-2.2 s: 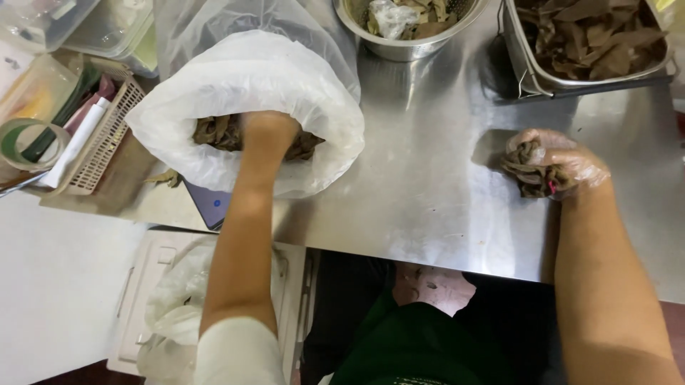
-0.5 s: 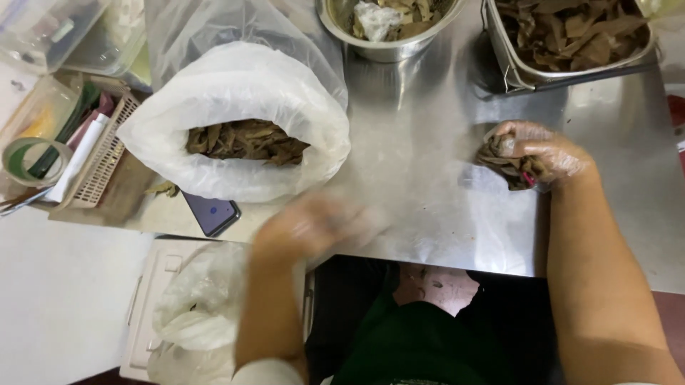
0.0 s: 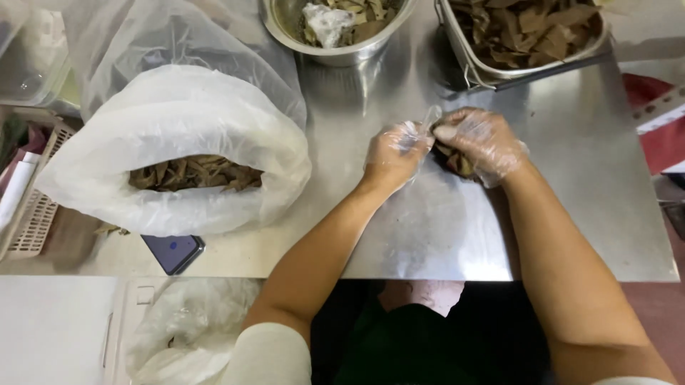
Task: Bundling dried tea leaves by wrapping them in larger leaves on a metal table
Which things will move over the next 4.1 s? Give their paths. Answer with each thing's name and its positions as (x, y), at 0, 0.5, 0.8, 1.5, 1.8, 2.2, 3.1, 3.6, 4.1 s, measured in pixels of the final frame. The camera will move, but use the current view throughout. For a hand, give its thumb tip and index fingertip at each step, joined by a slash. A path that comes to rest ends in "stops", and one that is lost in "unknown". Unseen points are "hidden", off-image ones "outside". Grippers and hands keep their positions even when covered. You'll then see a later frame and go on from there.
crumpled brown bundle with a pink spot: (455, 156) (455, 151) (442, 166) (449, 163) (451, 158) (453, 155) (436, 154) (421, 157) hidden
small dried leaf piece: hidden hidden hidden hidden hidden (428, 130) (410, 151) (413, 141) (419, 146)
left hand: (430, 144)/(424, 142) (432, 151)/(431, 138) (433, 143)/(426, 125) (433, 156)/(437, 135) (424, 153)/(427, 135) (419, 131)/(417, 129) (394, 144)/(394, 144) (400, 146)/(397, 147) (391, 147)/(400, 147)
right hand: (431, 141)/(439, 132) (440, 119)/(449, 114) (417, 141)/(431, 134) (426, 127)/(439, 139) (434, 126)/(443, 135) (441, 121)/(450, 132) (424, 157)/(430, 147) (417, 157)/(421, 148) (447, 130)/(457, 135)

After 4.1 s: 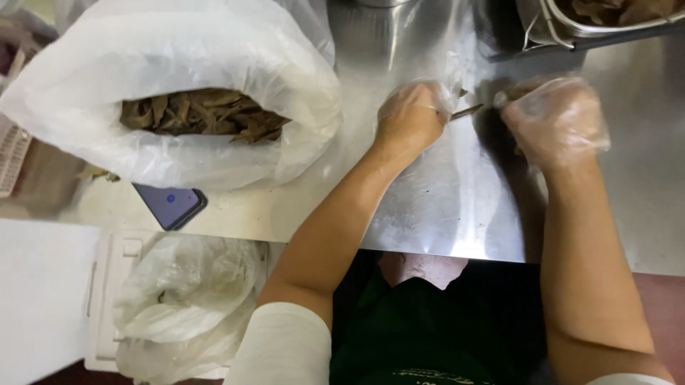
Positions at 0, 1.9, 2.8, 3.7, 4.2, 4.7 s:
crumpled brown bundle with a pink spot: hidden (493, 111) (499, 114) (467, 154) (487, 170) (489, 160)
left hand: (431, 109)/(440, 110) outside (414, 1)/outside (491, 45)/(483, 12) (504, 62)/(525, 40) (197, 115)/(208, 133)
right hand: (503, 95)/(511, 103) (494, 96)/(497, 98) (497, 96)/(499, 89) (493, 134)/(479, 122) (481, 159)/(470, 149) (480, 150)/(466, 140)

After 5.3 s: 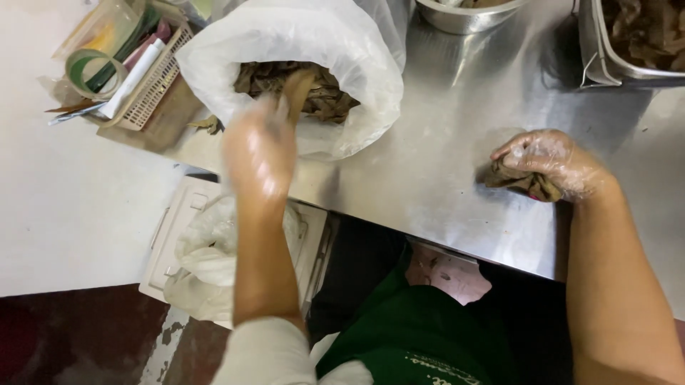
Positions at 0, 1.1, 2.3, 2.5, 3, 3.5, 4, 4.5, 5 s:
crumpled brown bundle with a pink spot: (521, 180) (539, 157) (560, 158) (561, 151) (575, 154) (485, 147) (499, 184) (510, 127) (500, 145)
long narrow brown leaf: (296, 94) (538, 122) (561, 119) (544, 96) (499, 170) (500, 180) (498, 154) (508, 179) (511, 188)
left hand: (277, 107)/(283, 120) (526, 129)/(522, 126) (535, 136)/(538, 130) (515, 81)/(512, 88) (495, 137)/(484, 136) (491, 126)/(491, 127) (492, 126)/(497, 122) (484, 139)/(489, 139) (484, 135)/(498, 128)
right hand: (506, 165)/(498, 157) (544, 113)/(540, 120) (606, 83)/(580, 94) (583, 95)/(566, 110) (607, 148)/(591, 135) (492, 158)/(474, 150) (523, 194)/(493, 182) (516, 140)/(509, 123) (513, 171)/(498, 164)

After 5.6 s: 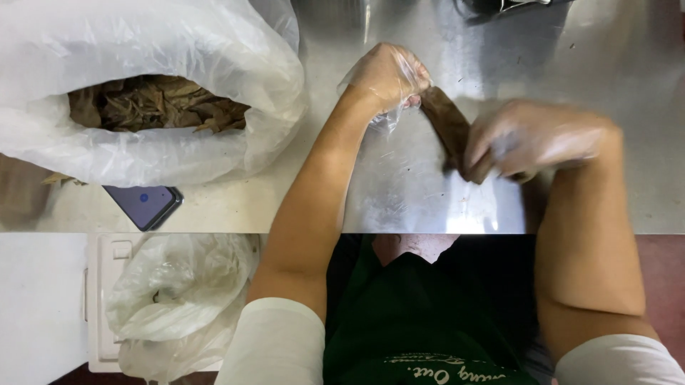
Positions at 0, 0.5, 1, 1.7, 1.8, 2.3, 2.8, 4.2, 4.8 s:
crumpled brown bundle with a pink spot: (487, 166) (439, 110) (476, 154) (482, 143) (482, 142) (485, 141) (497, 128) (482, 93) (440, 88)
long narrow brown leaf: (447, 126) (464, 147) (445, 118) (448, 109) (448, 108) (448, 109) (432, 179) stops
broad brown leaf: hidden hidden hidden hidden hidden hidden (452, 89) (450, 108) (450, 126)
left hand: (432, 85)/(430, 84) (417, 95)/(431, 84) (422, 89)/(434, 85) (431, 86)/(433, 79) (435, 82)/(433, 77) (431, 76)/(428, 49) (404, 47)/(413, 28) (450, 60)/(437, 55) (421, 67)/(423, 68)
right hand: (497, 161)/(469, 162) (437, 120)/(429, 119) (474, 161)/(459, 154) (492, 140)/(462, 133) (493, 138)/(462, 131) (493, 137)/(463, 129) (495, 122)/(475, 112) (458, 94)/(465, 75) (441, 100)/(432, 99)

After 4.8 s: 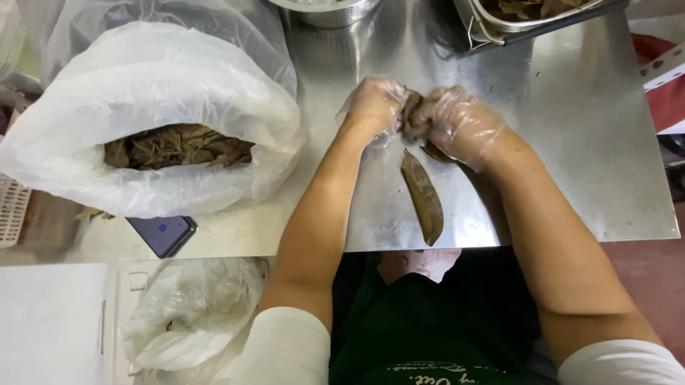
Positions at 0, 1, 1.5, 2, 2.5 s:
crumpled brown bundle with a pink spot: (420, 118) (437, 131) (448, 127) (448, 116) (456, 110)
long narrow brown leaf: (423, 197) (423, 197) (423, 197) (423, 197) (442, 170)
broad brown leaf: (437, 150) (410, 116) outside hidden hidden
left hand: (406, 99)/(407, 101) (406, 85)/(398, 84) outside (421, 137)/(414, 123) (420, 150)/(411, 155)
right hand: (422, 128)/(414, 127) (439, 148)/(428, 149) (444, 126)/(432, 117) (447, 115)/(438, 97) (460, 114)/(454, 93)

